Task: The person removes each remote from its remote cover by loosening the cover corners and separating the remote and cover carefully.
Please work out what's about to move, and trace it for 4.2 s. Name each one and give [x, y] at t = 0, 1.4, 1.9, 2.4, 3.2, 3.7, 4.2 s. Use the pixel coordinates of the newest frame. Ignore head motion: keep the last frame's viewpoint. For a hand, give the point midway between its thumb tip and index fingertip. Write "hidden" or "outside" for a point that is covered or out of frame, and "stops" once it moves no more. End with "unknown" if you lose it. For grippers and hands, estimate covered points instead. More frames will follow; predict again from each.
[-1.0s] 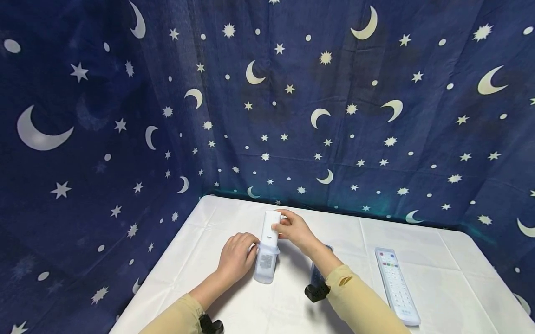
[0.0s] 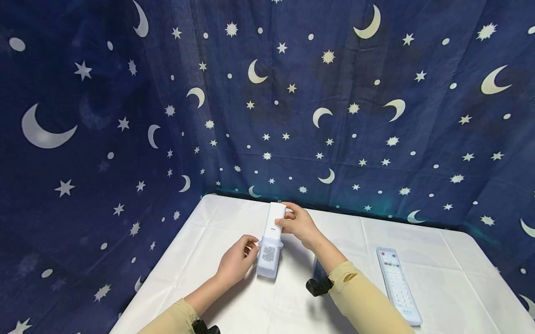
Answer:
left hand: [260, 248] [272, 257] [271, 259] [269, 260] [268, 260] [267, 262] [269, 255]

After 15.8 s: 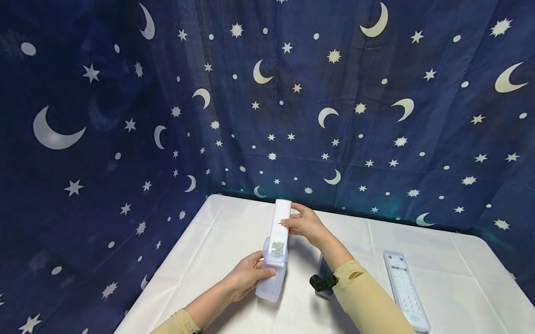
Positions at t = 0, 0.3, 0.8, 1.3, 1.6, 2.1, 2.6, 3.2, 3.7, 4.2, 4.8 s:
white remote control: [280, 229] [280, 229] [280, 230] [280, 230] [280, 230] [280, 230] [281, 227] [291, 218] [292, 219] [284, 226] [269, 249]
translucent silicone remote cover: [272, 272] [270, 272] [270, 273] [270, 274] [269, 275] [268, 277] [267, 280] [267, 284] [253, 269] [241, 259] [240, 255]
left hand: [275, 265] [274, 265] [273, 265] [273, 266] [273, 265] [273, 267] [272, 269] [270, 271] [253, 259] [243, 249] [242, 245]
right hand: [286, 214] [285, 214] [286, 214] [285, 214] [286, 214] [286, 214] [288, 210] [300, 202] [297, 206] [285, 223] [275, 246]

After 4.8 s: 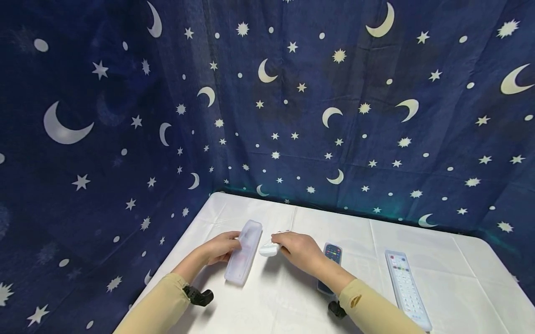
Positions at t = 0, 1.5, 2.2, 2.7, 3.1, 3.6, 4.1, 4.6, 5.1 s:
white remote control: [273, 247] [275, 258] [277, 260] [281, 256] stops
black remote in translucent cover: [331, 259] [331, 259] [331, 259] [331, 259] [331, 259] [331, 259] [331, 259] [339, 275] [341, 276]
left hand: [245, 243] [241, 241] [243, 234] [268, 228] [294, 236] [319, 253] [322, 262] [325, 268] [325, 270]
right hand: [278, 245] [275, 267] [284, 260] [315, 243] [336, 243] [350, 254] [352, 265] [345, 269] [341, 269]

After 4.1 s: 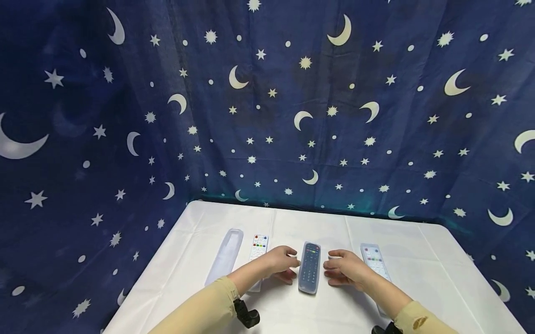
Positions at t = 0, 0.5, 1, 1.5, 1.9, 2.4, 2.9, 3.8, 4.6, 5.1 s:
black remote in translucent cover: [309, 268] [310, 268] [311, 268] [312, 260] [311, 257] [310, 248] [312, 247] [314, 254] [310, 262] [310, 256]
left hand: [301, 261] [305, 266] [304, 268] [304, 260] [304, 255] [304, 249] [305, 249] [307, 259] [303, 254] [304, 249]
right hand: [329, 261] [323, 266] [320, 265] [318, 257] [319, 253] [318, 246] [319, 247] [319, 257] [319, 246] [316, 246]

